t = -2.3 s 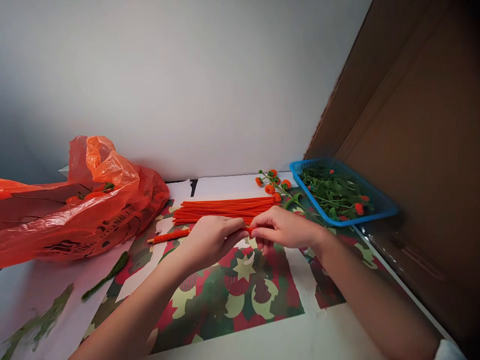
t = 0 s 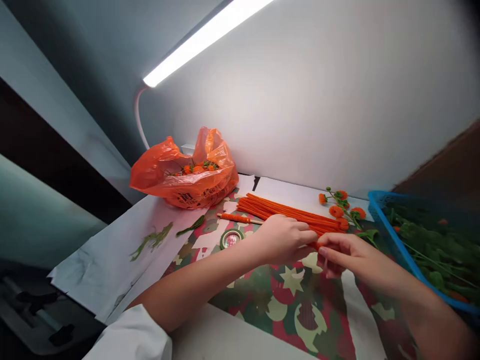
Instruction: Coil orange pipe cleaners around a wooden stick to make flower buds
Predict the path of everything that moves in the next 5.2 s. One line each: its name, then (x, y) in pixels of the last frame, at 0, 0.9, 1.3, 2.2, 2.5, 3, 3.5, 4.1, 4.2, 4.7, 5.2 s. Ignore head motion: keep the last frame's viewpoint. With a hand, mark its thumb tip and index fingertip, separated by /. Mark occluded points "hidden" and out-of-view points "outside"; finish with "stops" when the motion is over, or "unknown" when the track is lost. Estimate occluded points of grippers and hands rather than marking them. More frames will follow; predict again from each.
wooden stick with orange pipe cleaner coil: (315, 244) (316, 262) (311, 233) (304, 242) (304, 243) (304, 244) (306, 235) (305, 229) (305, 228) (309, 223) (306, 220)
left hand: (314, 248)/(308, 245) (309, 262)/(304, 262) (298, 208)/(296, 194) (309, 224)/(305, 229) (310, 225)/(304, 229) (310, 224)/(308, 229) (307, 231)/(312, 223) (311, 230)/(302, 216) (312, 230)/(301, 214) (306, 220)/(318, 223) (307, 218)/(316, 221)
right hand: (317, 246)/(320, 259) (310, 258)/(318, 275) (314, 231)/(307, 236) (307, 238)/(296, 244) (307, 238)/(294, 244) (308, 237)/(293, 244) (311, 238)/(302, 242) (310, 231)/(300, 239) (310, 230)/(302, 239) (313, 230)/(308, 234) (308, 231)/(320, 254)

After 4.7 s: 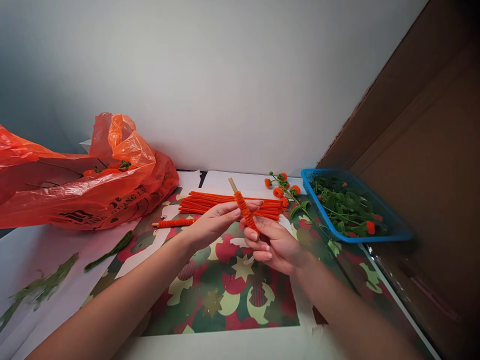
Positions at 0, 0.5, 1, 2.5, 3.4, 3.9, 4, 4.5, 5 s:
left hand: (243, 210)/(256, 210) (241, 208)/(253, 209) (243, 208)/(251, 209) (243, 210)/(247, 201) (242, 211)/(243, 207) (243, 210)/(247, 205) (242, 210)/(247, 206) (240, 211)/(246, 207) (244, 211)/(247, 210)
right hand: (250, 219)/(246, 223) (248, 220)/(258, 240) (250, 216)/(257, 236) (246, 226)/(262, 241) (244, 229)/(259, 242) (250, 216)/(259, 241) (251, 214)/(258, 241) stops

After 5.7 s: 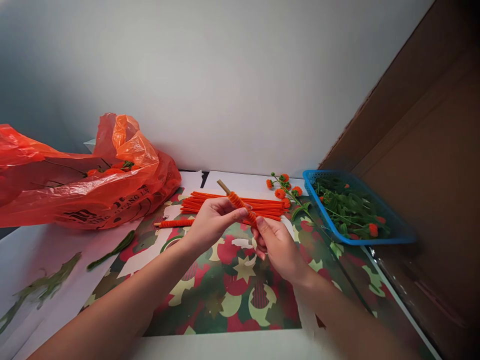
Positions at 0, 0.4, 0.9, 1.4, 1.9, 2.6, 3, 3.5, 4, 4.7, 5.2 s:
wooden stick with orange pipe cleaner coil: (245, 210) (245, 209) (245, 210) (244, 208) (240, 213) (243, 207) (241, 212) (241, 211) (243, 210) (247, 230) (245, 217)
left hand: (249, 209)/(247, 214) (252, 209)/(251, 215) (252, 209)/(252, 218) (235, 193)/(244, 185) (233, 200)/(233, 202) (233, 198)/(241, 190) (241, 208)/(243, 200) (244, 205)/(242, 202) (247, 205)/(244, 202) (252, 223)/(251, 218) (254, 222)/(252, 222)
right hand: (258, 215)/(256, 238) (259, 219)/(262, 239) (260, 223)/(259, 234) (256, 216)/(262, 238) (255, 218)/(260, 245) (260, 215)/(260, 240) (252, 222)/(259, 244) (255, 216)/(257, 244) (257, 218)/(254, 243) (250, 230)/(238, 246) (247, 231)/(241, 241)

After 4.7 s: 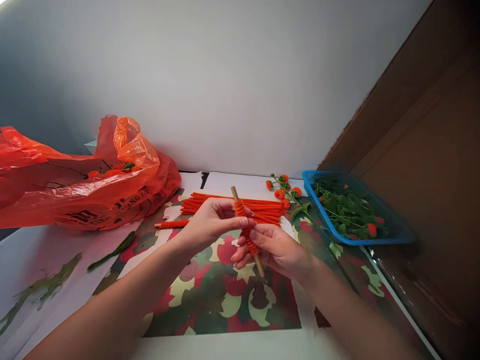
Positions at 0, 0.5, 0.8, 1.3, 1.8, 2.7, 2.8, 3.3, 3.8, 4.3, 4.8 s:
wooden stick with orange pipe cleaner coil: (247, 230) (245, 217) (247, 216) (253, 227) (254, 223) (253, 220) (252, 220) (236, 202) (245, 219) (253, 227) (253, 226)
left hand: (251, 223)/(251, 218) (254, 222)/(251, 222) (256, 221)/(248, 225) (253, 221)/(266, 223) (257, 221)/(260, 228) (253, 224)/(267, 221) (252, 225)/(263, 225) (237, 197)/(243, 200) (248, 214)/(248, 223) (256, 221)/(260, 234) (259, 221)/(253, 234)
right hand: (250, 230)/(238, 246) (247, 231)/(241, 241) (250, 230)/(246, 236) (257, 226)/(248, 239) (257, 224)/(248, 239) (255, 226)/(260, 240) (254, 226)/(258, 242) (265, 209)/(260, 210) (265, 207)/(258, 204) (270, 205)/(262, 209) (268, 206)/(262, 210)

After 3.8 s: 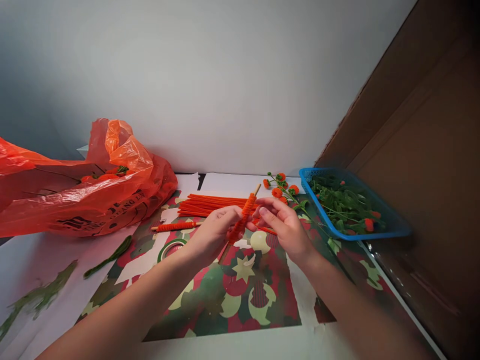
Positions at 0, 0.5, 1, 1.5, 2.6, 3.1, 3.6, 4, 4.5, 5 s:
wooden stick with orange pipe cleaner coil: (241, 219) (250, 227) (250, 226) (189, 214) (202, 219) (187, 220) stops
wooden stick with orange pipe cleaner coil: (179, 226) (179, 226) (179, 226) (179, 226) (199, 229) (222, 246) (216, 255) (229, 267) (232, 282) (229, 279)
left hand: (245, 214)/(245, 223) (253, 221)/(257, 234) (255, 221)/(250, 233) (190, 223)/(184, 222) (191, 234)/(196, 233) (218, 238)/(220, 236) (196, 249)/(204, 238) (207, 262)/(211, 261) (204, 270)/(212, 271) (207, 276)/(209, 275)
right hand: (261, 207)/(254, 203) (265, 204)/(258, 208) (264, 205)/(258, 209) (268, 203)/(265, 204) (256, 214)/(254, 216) (249, 246)/(248, 244) (252, 242)/(249, 246) (258, 257)/(254, 255) (252, 274)/(256, 303) (252, 277)/(254, 289)

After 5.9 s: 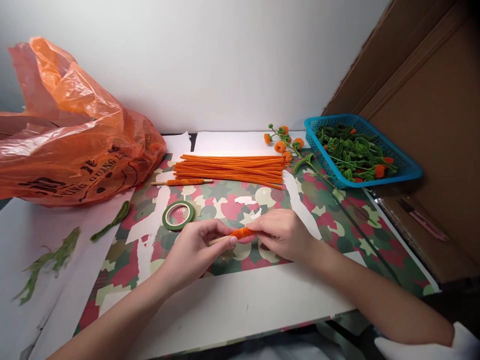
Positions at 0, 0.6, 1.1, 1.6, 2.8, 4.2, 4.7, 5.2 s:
wooden stick with orange pipe cleaner coil: (243, 233) (244, 232) (250, 244) (247, 244) (239, 248) (238, 232) (240, 233) (236, 239)
left hand: (239, 239)/(233, 244) (231, 236)/(229, 245) (228, 246)/(232, 259) (228, 244)/(231, 253) (245, 250)/(234, 255) (230, 237)/(231, 237) (234, 238)/(231, 247) (235, 242)/(231, 255)
right hand: (253, 229)/(247, 236) (246, 238)/(243, 233) (259, 236)/(255, 244) (256, 247)/(265, 258) (237, 253)/(256, 254) (253, 227)/(256, 237) (253, 230)/(257, 239) (252, 239)/(253, 242)

